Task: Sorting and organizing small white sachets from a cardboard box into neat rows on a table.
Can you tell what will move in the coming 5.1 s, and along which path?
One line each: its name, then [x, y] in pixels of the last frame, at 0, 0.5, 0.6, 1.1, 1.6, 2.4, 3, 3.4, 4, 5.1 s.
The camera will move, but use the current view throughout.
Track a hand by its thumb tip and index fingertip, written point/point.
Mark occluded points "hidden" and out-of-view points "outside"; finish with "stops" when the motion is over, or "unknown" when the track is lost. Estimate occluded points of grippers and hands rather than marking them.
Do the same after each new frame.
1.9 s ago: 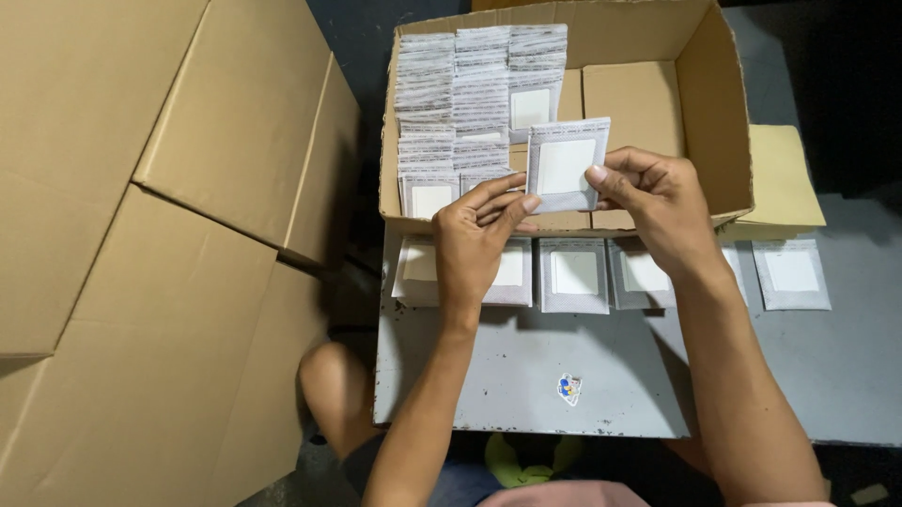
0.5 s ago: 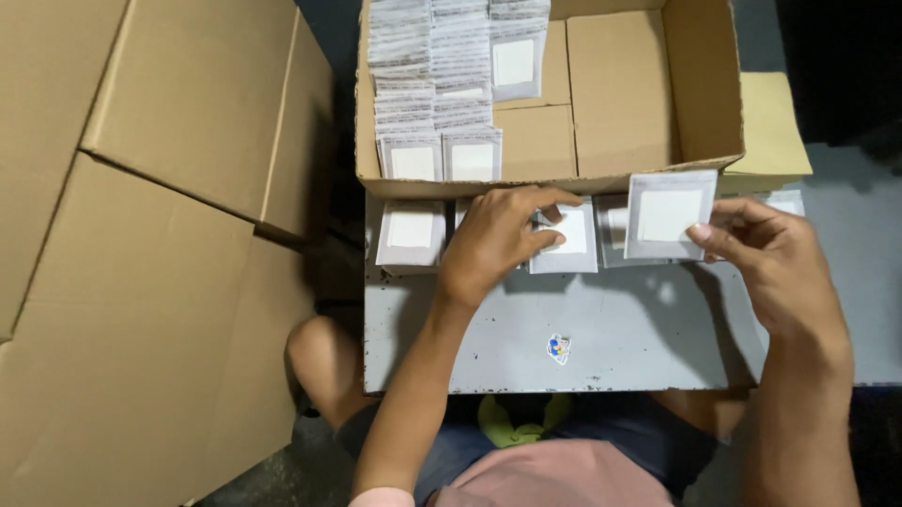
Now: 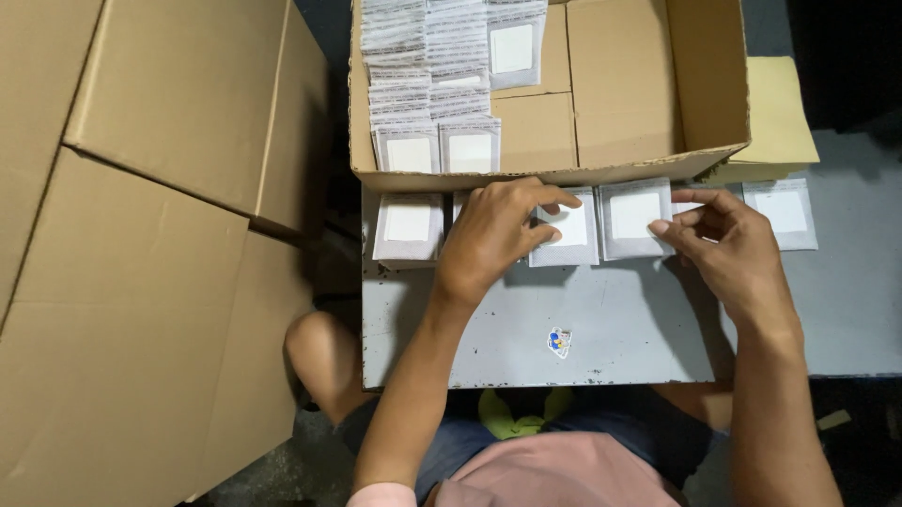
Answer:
white sachet in translucent sleeve: [513, 52] [513, 52] [513, 52] [513, 52] [513, 52] [513, 52] [514, 57] [533, 36] [516, 104] [542, 103]
left hand: [558, 236]/[576, 204] [560, 231]/[572, 217] [558, 231]/[570, 220] [545, 168]/[543, 158] [475, 142]/[475, 122] [472, 139]/[466, 138] [466, 144]/[463, 147] [466, 144]/[463, 147] [490, 130]/[472, 109] [534, 101]/[519, 101]
right hand: [655, 225]/[668, 201] [655, 225]/[669, 198] [653, 225]/[668, 200] [689, 191]/[698, 177] [567, 80]/[568, 69] [533, 62]/[543, 57] [522, 55]/[532, 22] [552, 26]/[560, 4] [546, 92]/[546, 75] [558, 75]/[557, 59]

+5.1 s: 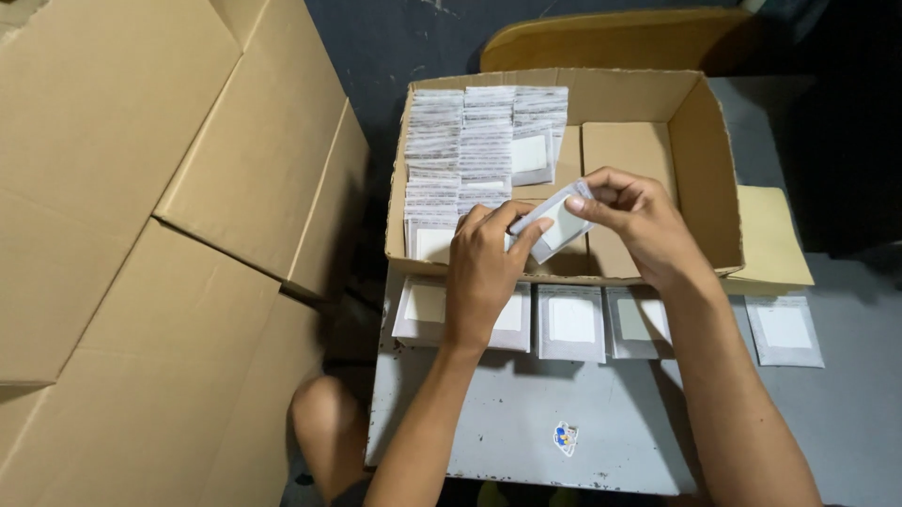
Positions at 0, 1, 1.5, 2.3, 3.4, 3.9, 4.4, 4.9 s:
white sachet in translucent sleeve: [552, 223] [563, 209] [556, 213] [536, 200] [560, 223] [556, 250] [551, 242] [546, 237]
left hand: [545, 223]/[533, 220] [551, 249]/[530, 212] [538, 224]/[525, 207] [523, 211]/[496, 172] [536, 223]/[516, 178] [536, 219]/[512, 178] [533, 223]/[515, 182] [528, 218]/[508, 180]
right hand: [566, 202]/[566, 189] [560, 211]/[561, 192] [552, 230]/[558, 199] [554, 242]/[550, 205] [555, 218]/[552, 197] [556, 212]/[556, 229] [563, 209]/[563, 223] [560, 221]/[557, 194]

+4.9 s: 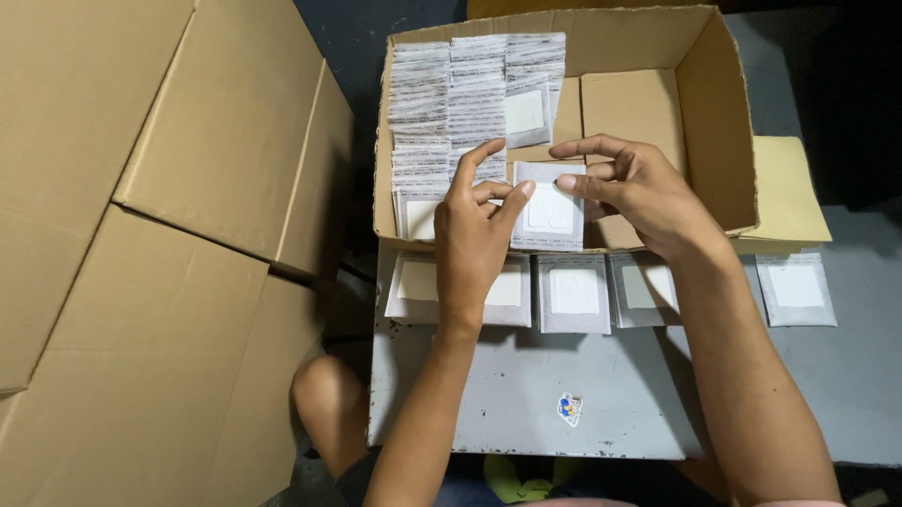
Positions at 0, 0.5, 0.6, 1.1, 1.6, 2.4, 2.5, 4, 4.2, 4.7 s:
white sachet in translucent sleeve: [548, 206] [563, 187] [564, 189] [570, 199] [560, 201] [548, 182] [548, 176] [634, 103] [713, 142] [673, 304]
left hand: [527, 185]/[503, 143] [528, 180]/[500, 142] [529, 180]/[497, 143] [552, 194]/[524, 153] [530, 176]/[528, 174] [524, 171]/[517, 155] [540, 184]/[511, 150] [546, 212]/[533, 177] stops
right hand: [563, 186]/[558, 156] [566, 196]/[564, 138] [571, 197]/[566, 133] [558, 214]/[560, 159] [560, 173]/[552, 180] [556, 193]/[554, 180] [559, 187]/[559, 173] [634, 128]/[649, 96] [706, 176]/[743, 155] [693, 323]/[708, 291]

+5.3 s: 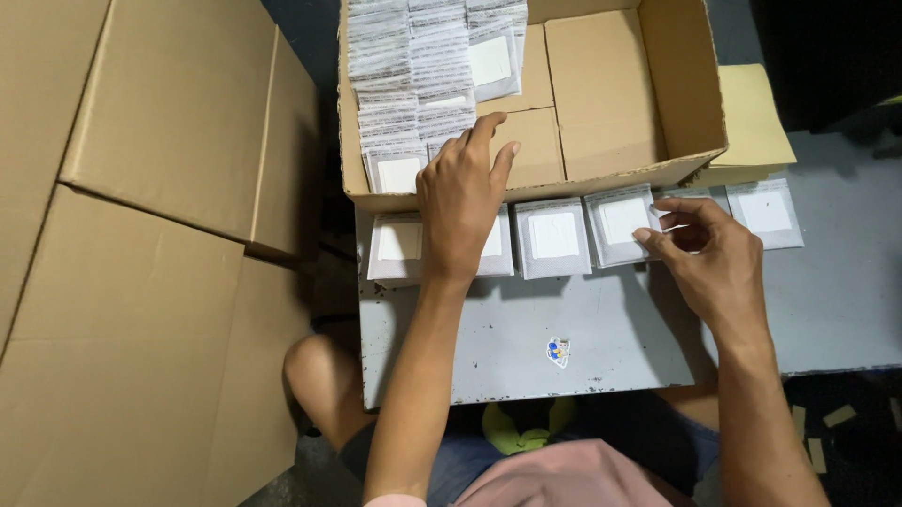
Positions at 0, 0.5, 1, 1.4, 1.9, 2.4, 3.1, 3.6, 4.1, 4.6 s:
white sachet in translucent sleeve: [490, 65] [490, 65] [490, 65] [490, 65] [494, 66] [512, 47] [491, 108] [484, 130] [483, 122] [499, 116]
left hand: [511, 148]/[498, 119] [509, 147]/[496, 116] [461, 136]/[444, 99] [457, 140]/[438, 106] [463, 140]/[442, 107] [463, 140]/[445, 107] [477, 112]/[468, 108] [460, 102]/[462, 107] [449, 98]/[431, 78] [493, 140]/[473, 124]
right hand: [640, 234]/[658, 210] [654, 223]/[666, 209] [561, 108]/[565, 93] [494, 85]/[549, 81] [495, 68]/[524, 58] [523, 56]/[537, 45] [507, 110]/[506, 92] [481, 109]/[483, 92] [488, 76]/[485, 79] [492, 82]/[495, 76]

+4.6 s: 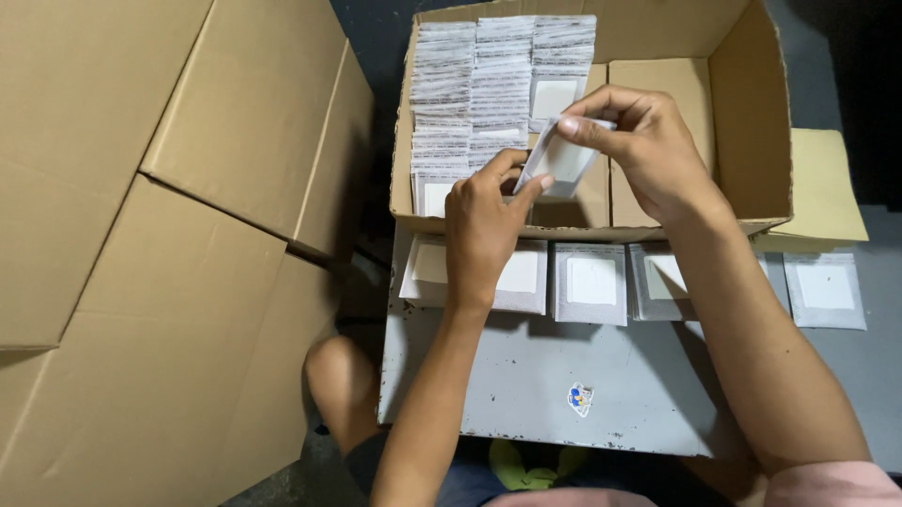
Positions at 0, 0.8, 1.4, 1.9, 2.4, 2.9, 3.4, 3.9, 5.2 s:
white sachet in translucent sleeve: [560, 158] [553, 152] [548, 178] [557, 161] [542, 156] [551, 149] [556, 153] [528, 149] [528, 148]
left hand: [552, 182]/[533, 164] [539, 167]/[506, 122] [524, 147]/[493, 116] [519, 147]/[495, 121] [517, 150]/[475, 111] [524, 155]/[481, 112] [513, 136]/[477, 114] [518, 149]/[460, 105] [512, 147]/[471, 108]
right hand: [561, 128]/[564, 122] [547, 136]/[553, 113] [551, 170]/[539, 166] [558, 145]/[549, 143] [542, 165]/[535, 141] [549, 155]/[544, 137] [551, 168]/[554, 146] [578, 139]/[554, 119] [526, 205]/[520, 154]

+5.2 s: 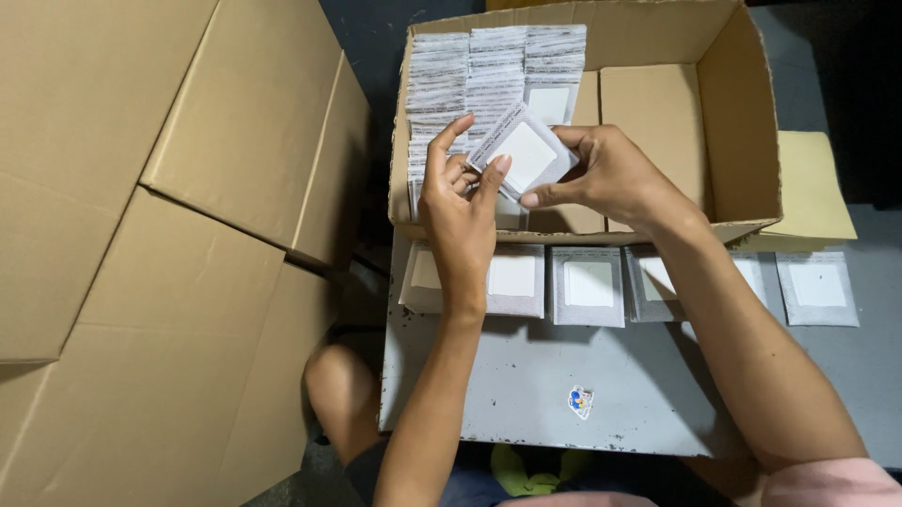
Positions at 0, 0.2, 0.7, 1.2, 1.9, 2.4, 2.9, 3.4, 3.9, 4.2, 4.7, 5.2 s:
white sachet in translucent sleeve: [523, 155] [516, 150] [519, 181] [523, 175] [533, 166] [546, 144] [647, 117] [728, 262] [690, 281] [681, 280] stops
left hand: [507, 154]/[467, 117] [499, 149]/[462, 115] [518, 155]/[487, 121] [482, 145]/[486, 116] [519, 163]/[487, 122] [510, 157]/[489, 126] [544, 180]/[537, 156] [573, 186]/[575, 160] [660, 238]/[662, 224] [669, 268]/[683, 241] [646, 279]/[670, 269] [640, 284]/[670, 270]
right hand: [522, 211]/[516, 161] [523, 169]/[510, 156] [518, 206]/[521, 182] [527, 195]/[529, 172] [532, 172]/[525, 151] [573, 112]/[550, 130] [660, 130]/[660, 96] [746, 272]/[748, 243] [717, 286]/[712, 266] [698, 285]/[706, 262] [705, 284]/[717, 276] [704, 290]/[716, 274]

